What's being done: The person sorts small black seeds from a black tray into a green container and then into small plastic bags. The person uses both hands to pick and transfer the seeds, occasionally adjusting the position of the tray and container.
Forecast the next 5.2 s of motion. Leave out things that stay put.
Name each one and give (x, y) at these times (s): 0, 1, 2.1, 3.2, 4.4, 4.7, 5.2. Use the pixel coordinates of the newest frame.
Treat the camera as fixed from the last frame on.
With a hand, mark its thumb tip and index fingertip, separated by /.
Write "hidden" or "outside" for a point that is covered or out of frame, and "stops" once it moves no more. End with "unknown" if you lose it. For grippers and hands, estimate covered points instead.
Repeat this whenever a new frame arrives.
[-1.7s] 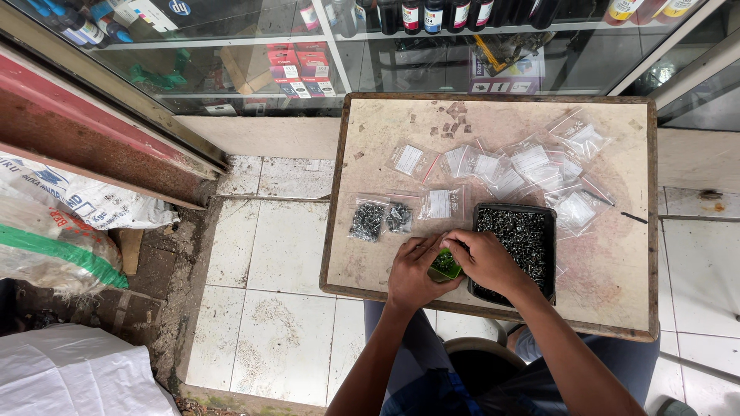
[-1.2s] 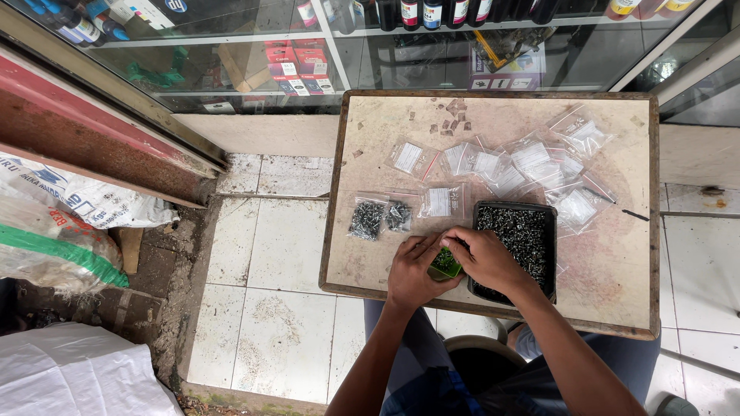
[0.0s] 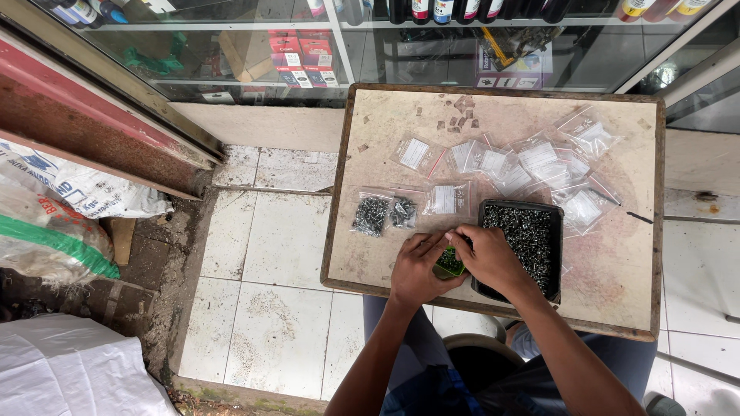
right hand: (450, 233)/(451, 248) (451, 211)/(443, 229) (455, 211)/(452, 235) (457, 213)/(457, 238) stops

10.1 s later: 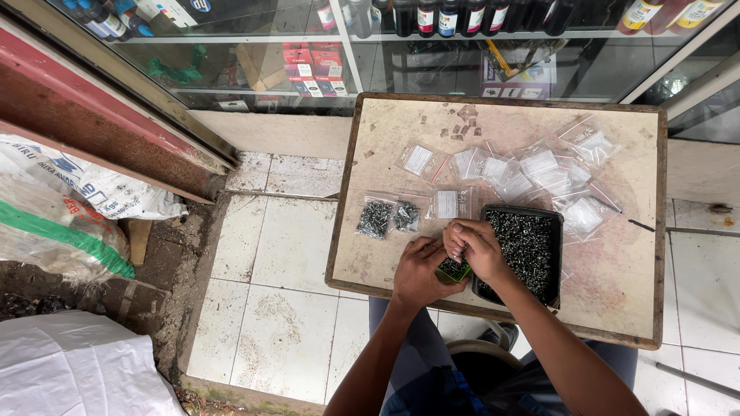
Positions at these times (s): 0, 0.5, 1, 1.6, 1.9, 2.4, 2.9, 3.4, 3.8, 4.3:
small green plastic container: (453, 269) (454, 268) (453, 270) (451, 270) (451, 269) (452, 269) (454, 267) (454, 263) (448, 266) (512, 269)
left hand: (467, 275)/(458, 247) (468, 276)/(460, 247) (465, 276)/(460, 249) (463, 272)/(458, 257) (462, 272)/(458, 253) (462, 274)/(459, 249) (468, 275)/(459, 242) (468, 277)/(456, 239) (463, 274)/(453, 238) (509, 275)/(537, 239)
right hand: (455, 224)/(462, 245) (456, 225)/(460, 247) (458, 226)/(461, 248) (454, 229)/(458, 252) (454, 229)/(458, 252) (457, 227)/(459, 250) (470, 219)/(473, 241) (500, 244)/(496, 256) (520, 261)/(503, 253) (525, 257)/(510, 247)

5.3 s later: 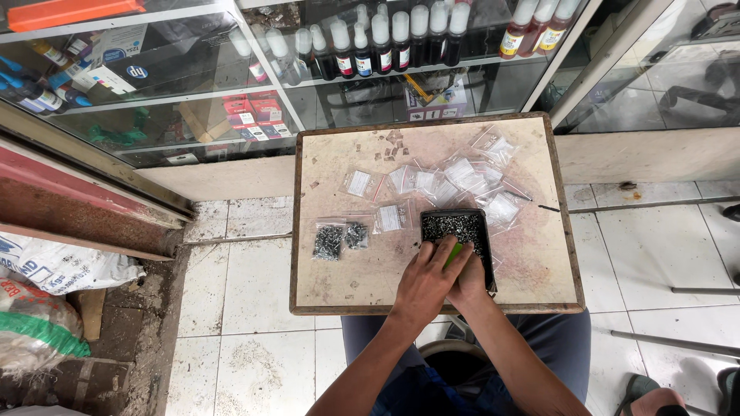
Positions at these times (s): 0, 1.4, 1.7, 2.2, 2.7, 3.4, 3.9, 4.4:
small green plastic container: (454, 253) (406, 267) (408, 269) (407, 260) (452, 232) (407, 264) stops
handful of small black seeds: hidden (421, 240) (423, 243) (469, 232) (488, 238) (429, 239) (416, 247) (415, 246)
left hand: (444, 268)/(472, 244) (413, 274)/(403, 250) (414, 285)/(407, 250) (414, 278)/(399, 244) (440, 251)/(458, 235) (421, 276)/(399, 244) (418, 274)/(398, 244) (417, 278)/(400, 252)
right hand: (455, 244)/(450, 248) (421, 206)/(423, 234) (421, 210)/(423, 237) (475, 199)/(469, 227) (495, 205)/(487, 235) (431, 206)/(431, 233) (410, 219)/(415, 246) (407, 219)/(413, 245)

